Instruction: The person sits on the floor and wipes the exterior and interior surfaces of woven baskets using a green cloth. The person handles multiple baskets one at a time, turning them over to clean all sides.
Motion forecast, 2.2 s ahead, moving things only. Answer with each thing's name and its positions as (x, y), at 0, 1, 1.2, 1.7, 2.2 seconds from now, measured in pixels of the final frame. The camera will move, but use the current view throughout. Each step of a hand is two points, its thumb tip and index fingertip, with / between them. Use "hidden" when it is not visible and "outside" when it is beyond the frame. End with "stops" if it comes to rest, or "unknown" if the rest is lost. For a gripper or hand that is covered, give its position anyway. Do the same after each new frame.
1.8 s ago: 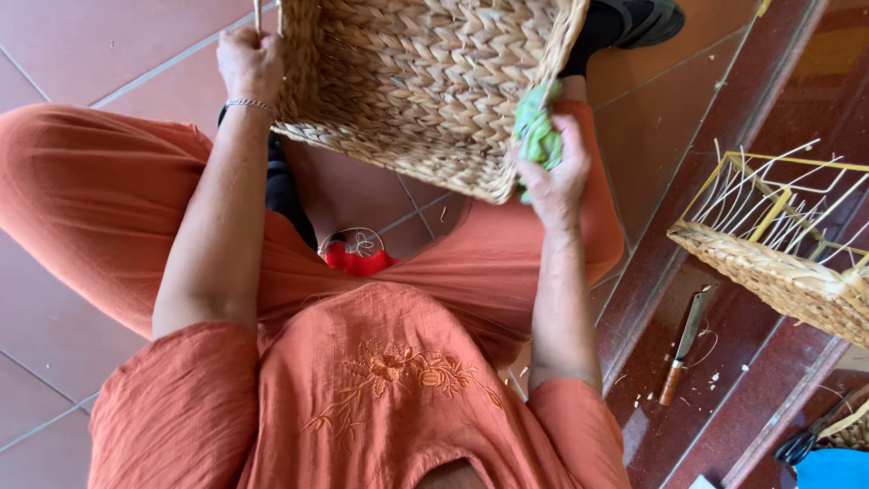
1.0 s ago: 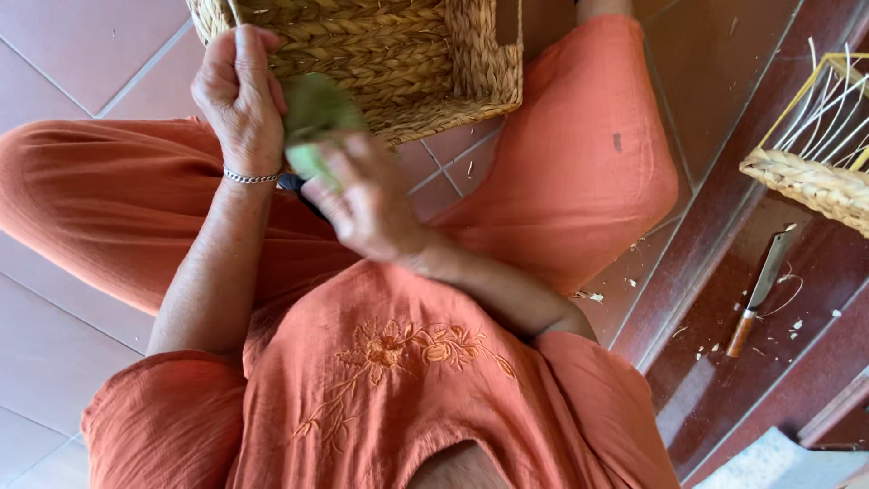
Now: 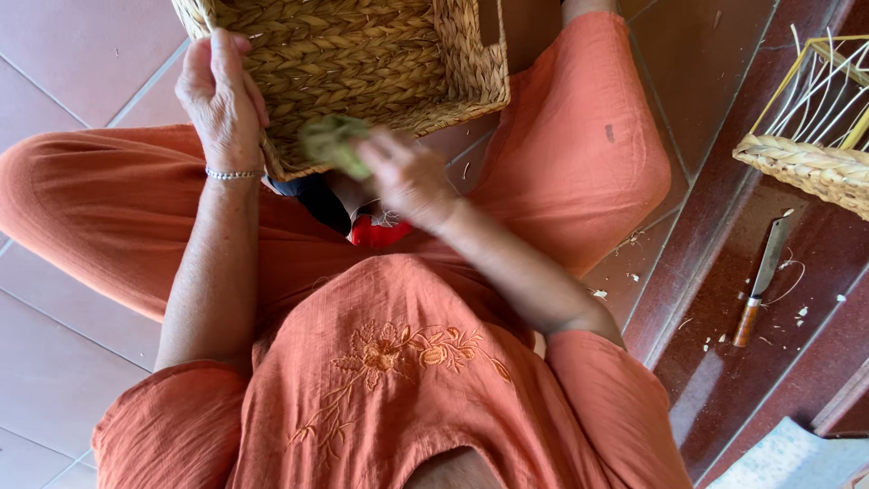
green cloth: (337, 141) outside outside (539, 1) outside
rectangular woven basket: (350, 71) (373, 66) (372, 70) (390, 66) (411, 91)
left hand: (221, 41)/(247, 54) (320, 125)/(308, 144) (311, 124)/(296, 155) (341, 147)/(319, 168) (352, 172)/(324, 193)
right hand: (376, 159)/(354, 150) outside (436, 16)/outside (558, 2)/outside (408, 38)/(390, 0)

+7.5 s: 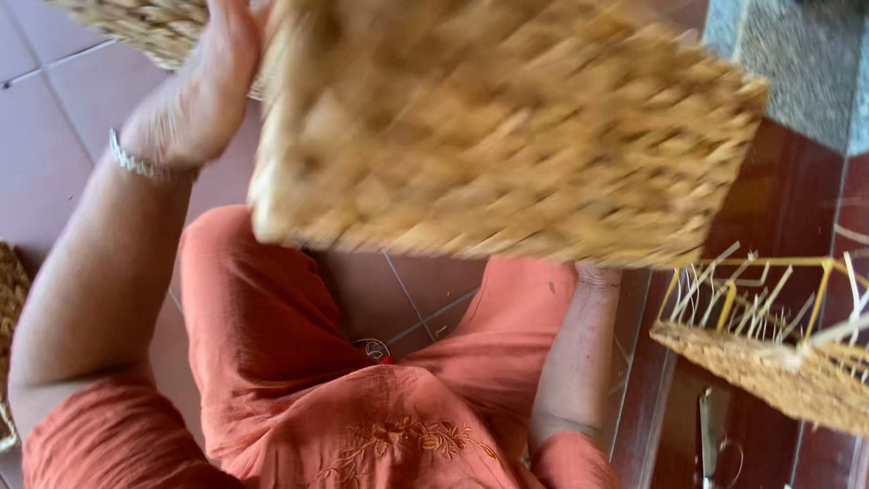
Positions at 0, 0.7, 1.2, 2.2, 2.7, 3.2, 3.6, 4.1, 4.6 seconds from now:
green cloth: hidden hidden (514, 287) (386, 256) (477, 201) (525, 195) (376, 268) (524, 214) (492, 202)
rectangular woven basket: (496, 129) (461, 243) (423, 245) (449, 229) (451, 234) (446, 235) (449, 226) (447, 227) (454, 243)
right hand: (567, 207)/(603, 169) (513, 246)/(536, 224) (512, 264)/(520, 233) (369, 277)/(360, 264) (449, 219)/(474, 210) (529, 199)/(543, 184) (364, 292)/(364, 281) (488, 218)/(504, 209) (507, 208)/(512, 193)

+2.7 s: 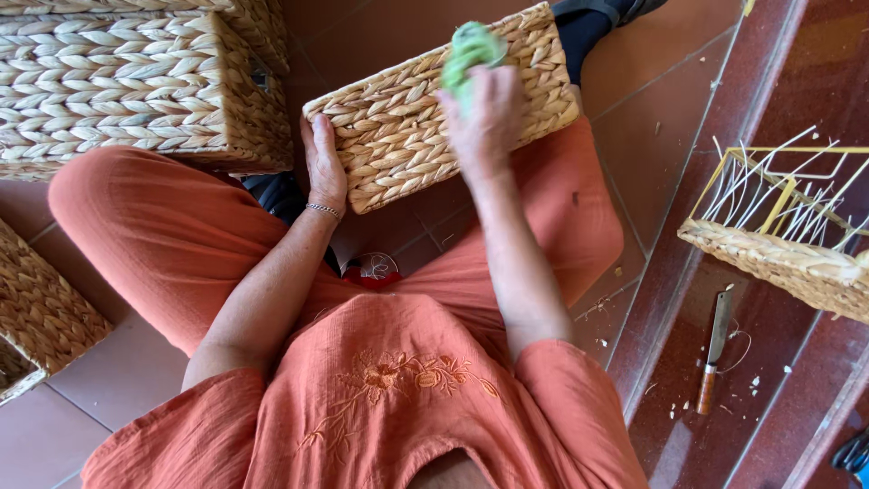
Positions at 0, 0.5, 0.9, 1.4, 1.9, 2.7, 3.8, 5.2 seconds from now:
green cloth: (471, 57) (538, 43) (343, 163) (536, 72) (493, 59) (573, 60) (345, 158) (587, 59)
rectangular woven basket: (441, 109) (435, 111) (439, 98) (435, 99) (446, 121) (442, 116) (439, 112) (470, 115)
left hand: (317, 110)/(312, 96) (318, 112)/(303, 93) (302, 105)/(307, 89) (311, 97)/(302, 77) (331, 115)/(314, 90) (330, 104)/(309, 85) (362, 138)/(304, 88) (398, 109)/(369, 55)
right hand: (435, 88)/(468, 71) (545, 50)/(565, 23) (333, 194)/(330, 180) (486, 83)/(508, 66) (514, 65)/(521, 42) (564, 59)/(582, 44) (343, 189)/(348, 182) (557, 90)/(597, 58)

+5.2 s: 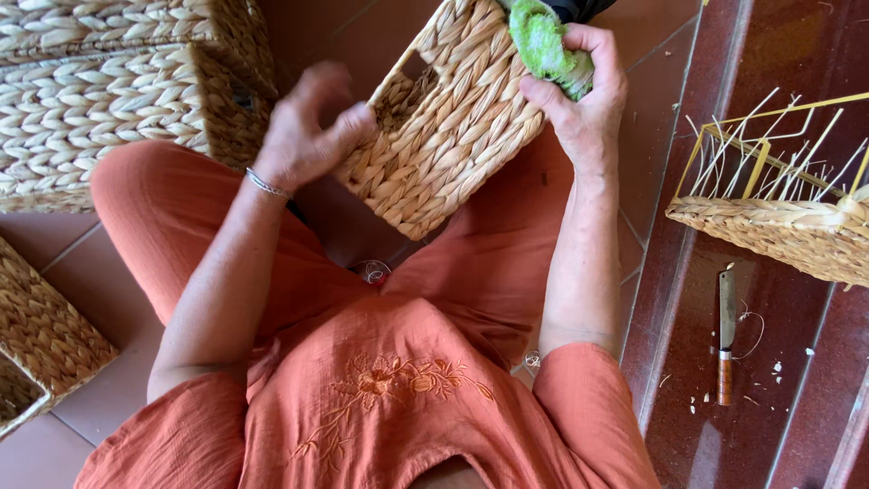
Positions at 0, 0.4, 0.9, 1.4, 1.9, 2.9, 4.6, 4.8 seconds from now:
green cloth: (549, 48) (449, 122) outside (463, 78) (401, 172) (430, 70) (465, 37) (415, 169)
rectangular woven basket: (445, 115) (465, 85) (460, 102) (464, 92) (415, 90) (402, 105) (431, 113) (442, 101)
left hand: (374, 114)/(343, 68) (395, 109)/(395, 134) (416, 130)/(412, 143) (410, 114)/(411, 133) (336, 120)/(347, 139) (337, 127)/(342, 142) (373, 121)/(385, 136) (369, 122)/(383, 138)
right hand: (524, 80)/(559, 47) (424, 193)/(438, 161) (536, 14)/outside (496, 89)/(489, 81) (388, 238)/(388, 216) (437, 85)/(435, 74) (467, 54)/(472, 42) (410, 192)/(418, 188)

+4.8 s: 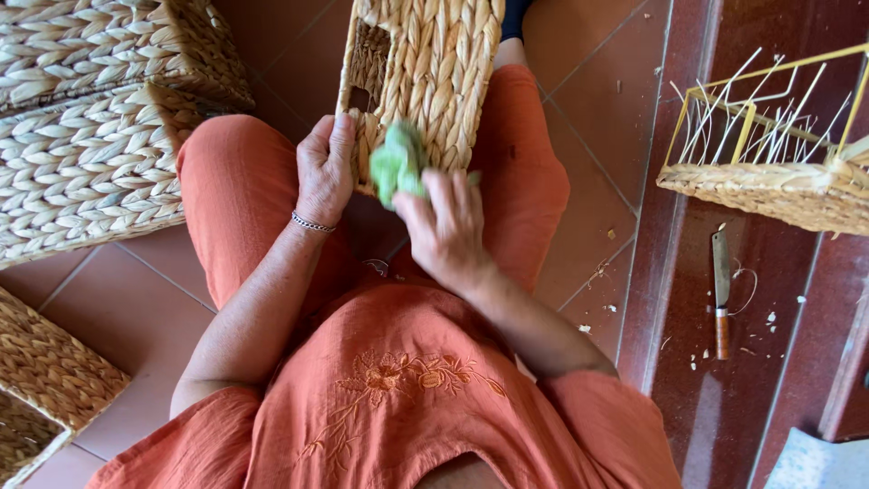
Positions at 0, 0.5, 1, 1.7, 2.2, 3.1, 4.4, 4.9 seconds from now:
green cloth: (399, 163) outside (377, 199) outside (421, 132) (431, 120) (460, 110) (448, 115)
rectangular woven basket: (418, 88) (421, 86) (415, 67) (429, 58) (444, 34) (417, 17) (416, 33) (414, 38)
large pale woven basket: (95, 170) (95, 170) (95, 170) (95, 170) (95, 170) (95, 170) outside hidden
left hand: (347, 118)/(362, 133) (369, 117)/(380, 132) (296, 79)/(330, 110) (359, 106)/(358, 93) (377, 70)/(385, 91) (377, 75)/(365, 57) outside unknown
right hand: (397, 186)/(405, 183) outside (381, 228)/(391, 223) (426, 10)/outside (419, 163)/(419, 147) (424, 153)/(423, 136) (467, 120)/(467, 98) (449, 133)/(453, 111)

